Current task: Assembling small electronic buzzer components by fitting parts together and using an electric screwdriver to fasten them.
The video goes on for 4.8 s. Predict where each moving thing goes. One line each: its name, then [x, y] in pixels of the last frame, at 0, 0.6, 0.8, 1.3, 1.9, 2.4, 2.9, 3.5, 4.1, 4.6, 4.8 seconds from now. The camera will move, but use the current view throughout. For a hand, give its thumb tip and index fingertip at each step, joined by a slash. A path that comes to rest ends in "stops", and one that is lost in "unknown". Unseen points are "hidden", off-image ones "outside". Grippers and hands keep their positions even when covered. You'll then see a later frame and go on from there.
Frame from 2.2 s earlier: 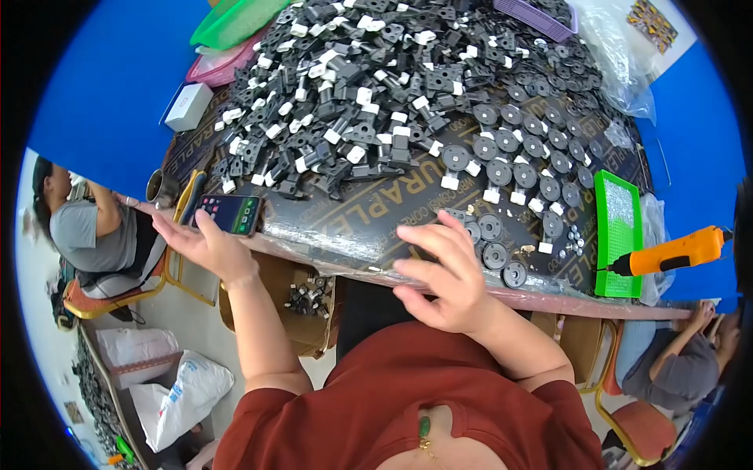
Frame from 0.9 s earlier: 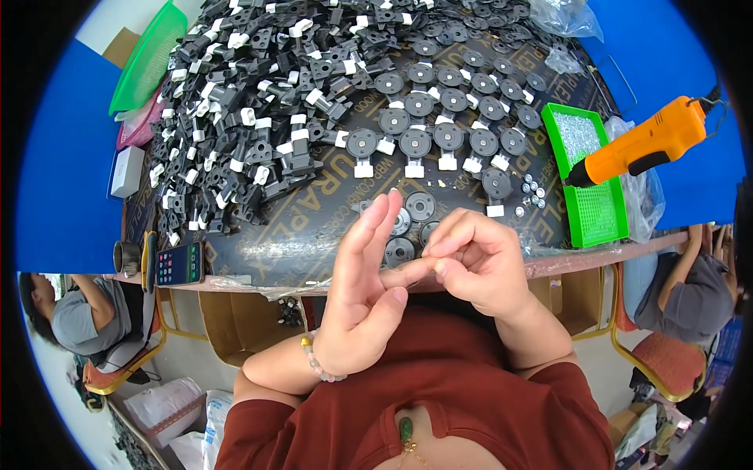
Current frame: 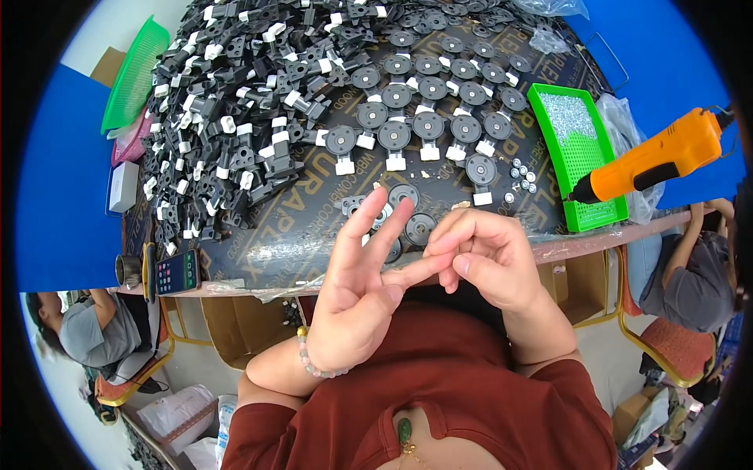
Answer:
left hand: [395, 297]/[374, 192] [396, 297]/[378, 192] [396, 297]/[377, 192] [412, 297]/[378, 193] [420, 285]/[363, 185] [418, 288]/[350, 184] [419, 283]/[364, 183] [413, 276]/[365, 185] [381, 270]/[376, 233] [362, 225]/[346, 188] [367, 220]/[350, 188]
right hand: [454, 259]/[436, 251] [463, 236]/[437, 252] [463, 244]/[436, 252] [450, 270]/[442, 249] [439, 289]/[432, 269] [434, 286]/[436, 271] [458, 246]/[439, 261] [454, 250]/[434, 252] [589, 212]/[606, 192] [578, 213]/[630, 181] [425, 212]/[410, 192]

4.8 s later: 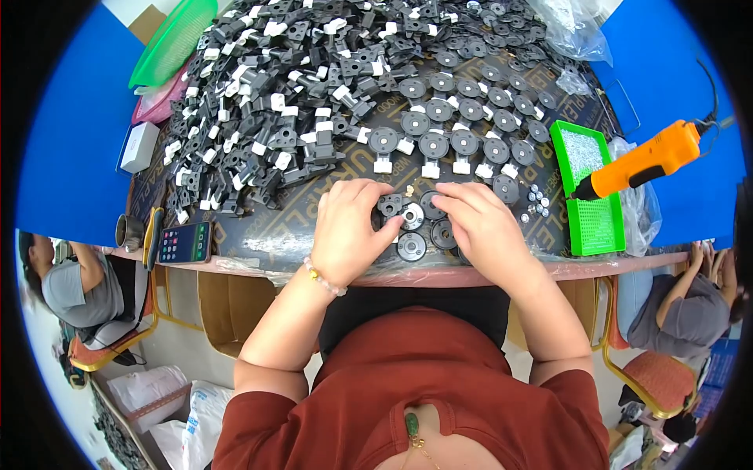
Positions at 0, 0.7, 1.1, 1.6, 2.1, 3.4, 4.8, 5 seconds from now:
black bracket with white tip: [389, 207] [381, 147] [427, 141] [438, 144] [384, 163] [331, 203] stops
small silver metal insert: hidden hidden hidden [454, 152] hidden [334, 199] [334, 199] [342, 198]
left hand: [394, 220]/[383, 187] [382, 152]/[379, 114] [437, 148]/[431, 120] [449, 164]/[451, 130] [402, 176]/[401, 149] [233, 284]/[239, 252] [292, 235]/[286, 195] [331, 222]/[318, 177]
right hand: [452, 220]/[442, 199] [531, 224]/[534, 218] [528, 218]/[530, 215] [457, 152]/[458, 147] [493, 172]/[489, 162] [351, 284]/[340, 272] [453, 251]/[438, 234] [529, 217]/[525, 198]

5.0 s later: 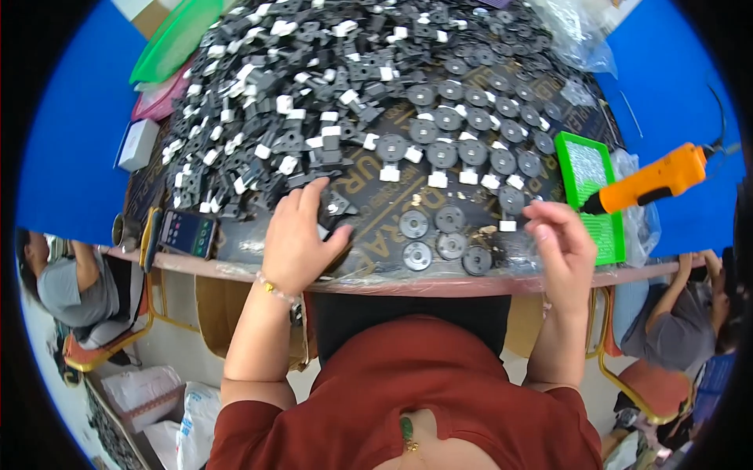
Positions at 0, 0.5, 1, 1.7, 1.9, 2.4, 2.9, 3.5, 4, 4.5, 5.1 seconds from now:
black bracket with white tip: [337, 209] [376, 204] [452, 242] [443, 247] [427, 248] [367, 217] [369, 207] stops
black bracket with white tip: [332, 146] [332, 146] [332, 146] [332, 146] [332, 146] [332, 146] [325, 138] [421, 134] [453, 169] [459, 173] [446, 162]
round black disc: [476, 261] [479, 259] [484, 251] [458, 238] [438, 239] [369, 196] [367, 183] stops
small silver metal insert: [349, 203] [374, 201] [455, 238] hidden hidden hidden hidden hidden hidden hidden hidden
small silver metal insert: hidden hidden hidden hidden hidden hidden hidden hidden hidden [537, 206] [485, 160]
left hand: [337, 228]/[325, 181] [380, 224]/[374, 179] [439, 252]/[447, 212] [431, 242]/[443, 214] [423, 239]/[427, 216] [326, 188]/[320, 147] [326, 152]/[330, 122] [421, 119]/[432, 110] [450, 168]/[459, 142] [456, 174]/[463, 146] [451, 155]/[454, 139]
right hand: [536, 229]/[533, 210] [485, 271]/[493, 247] [470, 266]/[491, 229] [443, 259]/[466, 220] [433, 265]/[444, 219] [371, 214]/[371, 182] [482, 195]/[487, 172] [550, 233]/[553, 227] [546, 221]/[552, 218] [538, 214]/[541, 211] [486, 174]/[487, 161]

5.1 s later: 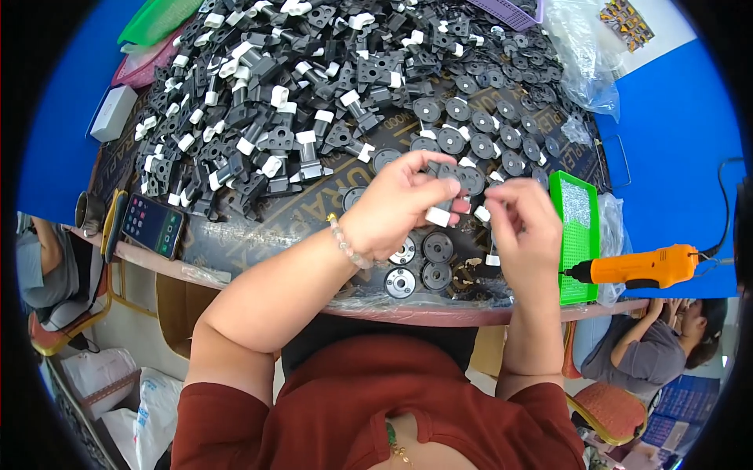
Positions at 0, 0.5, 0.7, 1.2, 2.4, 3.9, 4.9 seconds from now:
black bracket with white tip: [444, 188] [444, 181] [450, 189] [449, 200] [448, 240] stops
black bracket with white tip: [346, 140] [346, 140] [346, 140] [346, 140] [346, 140] [451, 291] [330, 271]
round black disc: [438, 247] [462, 232] [482, 183] [462, 186] [459, 219] stops
small silver metal insert: [487, 195] [449, 175] [456, 182] hidden hidden hidden hidden
left hand: [453, 184]/[456, 165] [441, 166]/[452, 153] [438, 168]/[458, 160] [448, 172]/[462, 165] [406, 265]/[418, 241] [435, 281]/[453, 253] [329, 261]/[340, 234]
right hand: [485, 210]/[490, 197] [452, 246]/[468, 216] [483, 209]/[496, 166] [470, 210]/[466, 163] [449, 276]/[448, 257] [480, 290]/[479, 286] [405, 302]/[405, 283]

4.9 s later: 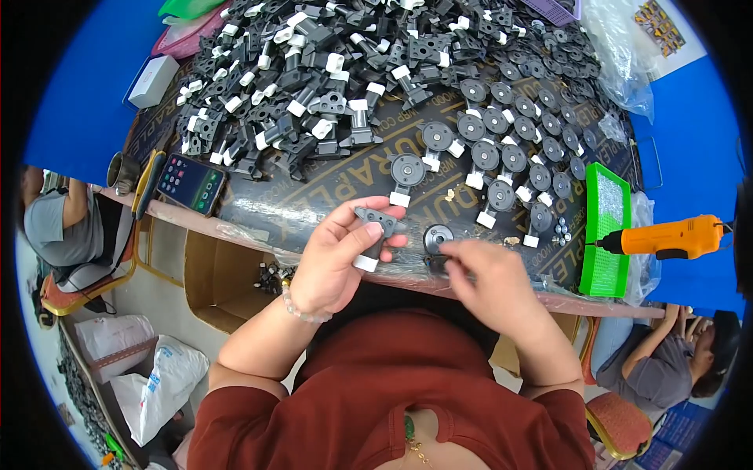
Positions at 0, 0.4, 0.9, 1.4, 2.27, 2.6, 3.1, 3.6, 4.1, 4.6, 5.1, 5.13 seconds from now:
black bracket with white tip: [373, 233] [404, 243] [404, 255] [409, 258] [441, 199] stops
black bracket with white tip: [409, 86] [409, 86] [409, 86] [409, 86] [409, 86] [406, 80] [451, 214] [524, 213] [509, 260] [480, 264] [433, 244] [434, 244]
round black disc: [439, 263] [425, 229] [418, 238] [421, 243] [451, 176] stops
small silver metal insert: hidden hidden hidden hidden hidden hidden hidden hidden [536, 268] [478, 258] [433, 239] [434, 240]
left hand: [372, 224]/[384, 200] [390, 232]/[411, 212] [395, 234]/[416, 210] [402, 242]/[421, 211] [385, 208]/[398, 175] [379, 220]/[387, 182] [441, 235]/[458, 189] [514, 222]/[518, 186] [496, 273]/[507, 235] [475, 268]/[483, 238] [427, 241]/[437, 217] [426, 239]/[438, 216]
right hand: [442, 274]/[445, 254] [437, 240]/[433, 219] [418, 264]/[422, 218] [423, 271]/[423, 221] [436, 132]/[449, 111] [405, 101]/[419, 87] [529, 218]/[529, 206] [557, 250]/[561, 242] [541, 272]/[541, 270] [524, 256]/[529, 244] [486, 278]/[509, 245] [487, 279]/[509, 246]

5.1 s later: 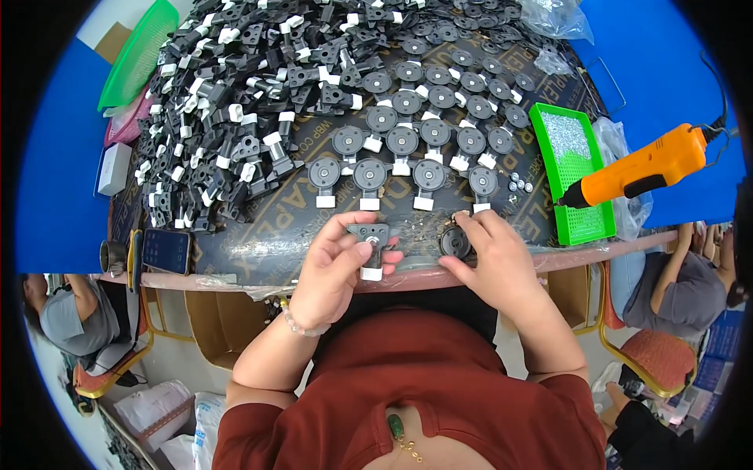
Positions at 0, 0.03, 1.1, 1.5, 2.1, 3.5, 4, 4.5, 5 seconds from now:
black bracket with white tip: [372, 244] [372, 245] [328, 264] [298, 228] [274, 234] hidden hidden hidden hidden
black bracket with white tip: hidden hidden hidden hidden [305, 144] [402, 150] [407, 153] stops
round black disc: [454, 243] [455, 242] [321, 247] [285, 209] stops
left hand: [366, 244]/[373, 217] [363, 242]/[372, 216] [311, 253]/[321, 220] [258, 250]/[244, 219] [311, 246]/[270, 195] [396, 155]/[402, 119] [400, 155]/[405, 124] stops
right hand: [449, 260]/[463, 220] [450, 261]/[463, 221] [335, 265]/[318, 220] [295, 220]/[288, 188] [305, 176]/[299, 126] [526, 207]/[529, 203] [527, 205]/[532, 196] [525, 198]/[528, 194] [526, 197]/[532, 192]

